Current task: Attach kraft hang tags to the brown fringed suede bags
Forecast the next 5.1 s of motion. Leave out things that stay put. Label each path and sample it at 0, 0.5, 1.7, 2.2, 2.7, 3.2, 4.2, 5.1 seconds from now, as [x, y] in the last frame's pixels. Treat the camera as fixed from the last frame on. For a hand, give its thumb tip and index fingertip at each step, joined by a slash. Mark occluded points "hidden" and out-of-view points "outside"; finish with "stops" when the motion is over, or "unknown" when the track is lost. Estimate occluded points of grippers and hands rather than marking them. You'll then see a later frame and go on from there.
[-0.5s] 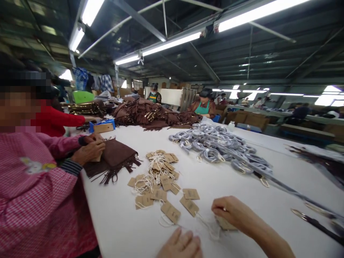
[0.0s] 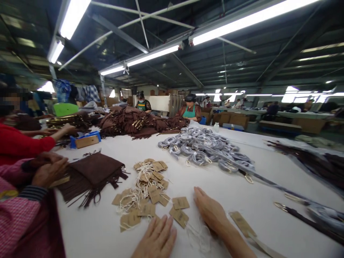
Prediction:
plastic-wrapped brown strap with gold clasp: hidden hidden hidden [193, 179] [198, 185] [196, 187] [197, 192] [205, 200]
right hand: [199, 201]/[191, 193] [224, 188]/[214, 188] [217, 181]/[213, 181] [201, 179]/[198, 174] [198, 181]/[196, 187] [197, 184]/[194, 190] [198, 183]/[194, 188] [213, 177]/[211, 184]

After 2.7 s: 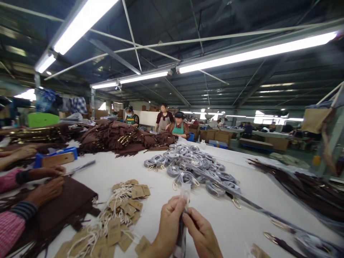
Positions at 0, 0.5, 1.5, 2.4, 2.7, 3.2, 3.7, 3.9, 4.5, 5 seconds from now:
plastic-wrapped brown strap with gold clasp: [183, 219] [180, 222] [181, 231] [190, 243] [191, 244] [193, 242] [197, 239] [197, 239] [188, 211] [194, 221]
left hand: [186, 199]/[190, 213] [183, 190]/[189, 192] [181, 193]/[187, 197] [201, 215]/[202, 232] [204, 231]/[206, 249] [200, 237]/[203, 257] [207, 229]/[213, 241] [202, 243]/[210, 236] [190, 209]/[192, 220] [193, 221]/[199, 218]
right hand: [183, 214]/[181, 221] [181, 218]/[179, 226] [182, 216]/[179, 223] [198, 210]/[196, 219] [200, 208]/[203, 222] [208, 207]/[212, 218] [212, 200]/[214, 214] [210, 202]/[214, 217] [199, 220]/[202, 241] [197, 220]/[201, 241]

